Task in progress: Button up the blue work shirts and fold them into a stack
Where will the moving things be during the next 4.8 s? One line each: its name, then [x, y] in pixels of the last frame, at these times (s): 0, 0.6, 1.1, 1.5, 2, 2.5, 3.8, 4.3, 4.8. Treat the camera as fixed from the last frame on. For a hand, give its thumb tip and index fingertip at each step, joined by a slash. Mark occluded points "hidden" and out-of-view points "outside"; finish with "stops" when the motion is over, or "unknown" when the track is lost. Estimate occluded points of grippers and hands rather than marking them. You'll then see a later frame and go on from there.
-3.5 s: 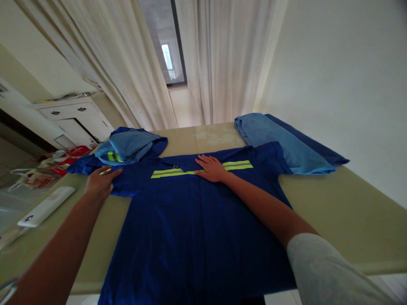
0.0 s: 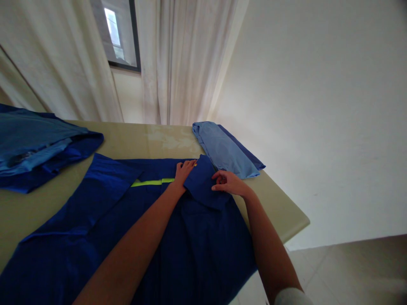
dark blue work shirt with reflective stripe: [162, 230] [156, 231] [157, 237] [155, 230] [150, 229] [151, 230] stops
left hand: [195, 166]/[197, 161] [189, 176]/[186, 165] [98, 176]/[88, 170] [95, 156]/[93, 159] [113, 185]/[111, 177] [110, 193]/[111, 183] stops
right hand: [212, 188]/[213, 181] [210, 190]/[216, 185] [202, 167]/[208, 168] [199, 153]/[203, 157] [173, 179]/[178, 168] [177, 184]/[180, 177] stops

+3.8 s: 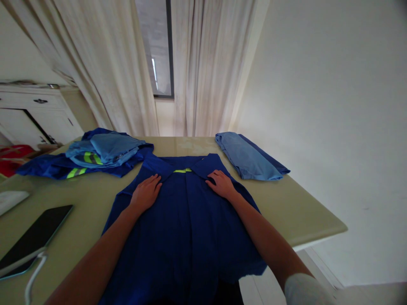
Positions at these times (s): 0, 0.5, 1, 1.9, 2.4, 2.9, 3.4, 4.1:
left hand: [160, 184]/[160, 177] [160, 184]/[161, 178] [160, 184]/[160, 177] [160, 184]/[158, 186] [162, 188]/[157, 195] [162, 188]/[157, 196] [162, 188]/[158, 196] outside
right hand: [207, 181]/[207, 177] [207, 181]/[207, 177] [207, 181]/[207, 177] [208, 180]/[211, 180] [208, 180]/[213, 187] [208, 180]/[214, 188] [209, 179]/[215, 188] [275, 258]/[277, 267]

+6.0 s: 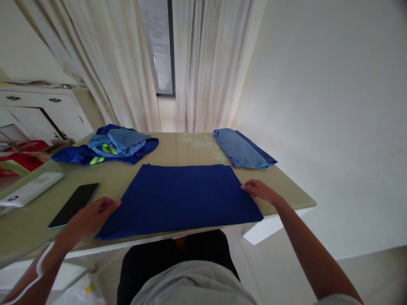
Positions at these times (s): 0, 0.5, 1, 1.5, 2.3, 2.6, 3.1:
dark blue work shirt with reflective stripe: [183, 197] [184, 209] [212, 213] [255, 150] [260, 160] stops
light blue work shirt with thin yellow stripes: [121, 141] [121, 141] [121, 141] [121, 141] [121, 141] [121, 142] [146, 136]
left hand: [122, 201]/[118, 204] [160, 181]/[159, 173] [191, 174]/[189, 175] [216, 170]/[214, 173] [134, 157]/[125, 153] [132, 155]/[130, 155] [176, 142]/[180, 139]
right hand: [241, 189]/[244, 190] [213, 183]/[210, 171] [263, 187]/[252, 180] [217, 142]/[215, 139] [206, 163]/[205, 160] stops

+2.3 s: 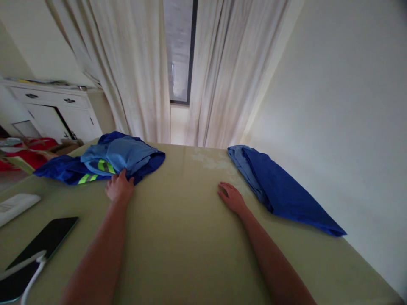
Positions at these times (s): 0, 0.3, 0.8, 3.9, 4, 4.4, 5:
light blue work shirt with thin yellow stripes: [121, 155] [120, 155] [146, 160] hidden [238, 251] [269, 176] [226, 197]
left hand: [133, 175]/[123, 169] [130, 173]/[129, 172] [187, 171]/[192, 166] outside/[299, 286] outside [250, 264]/[250, 239] [188, 212]/[186, 201]

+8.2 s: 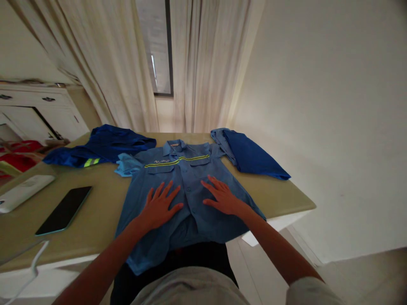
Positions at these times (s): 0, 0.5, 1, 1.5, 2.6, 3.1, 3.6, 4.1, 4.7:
light blue work shirt with thin yellow stripes: [186, 193] [184, 184] [184, 181] [184, 178] [183, 180] [184, 179] [184, 183] stops
left hand: [180, 205]/[179, 189] [181, 177]/[181, 167] [176, 174]/[177, 168] [176, 194]/[175, 198] [186, 226]/[185, 224] [188, 214]/[187, 218] [190, 180]/[190, 186] [189, 178]/[188, 179] [189, 176]/[187, 177]
right hand: [204, 201]/[202, 182] [191, 175]/[192, 166] [192, 171]/[193, 163] [195, 198]/[196, 197] [203, 202]/[203, 204] [194, 199]/[197, 197] [193, 192]/[192, 192] [189, 189]/[191, 190] [188, 187]/[194, 186]

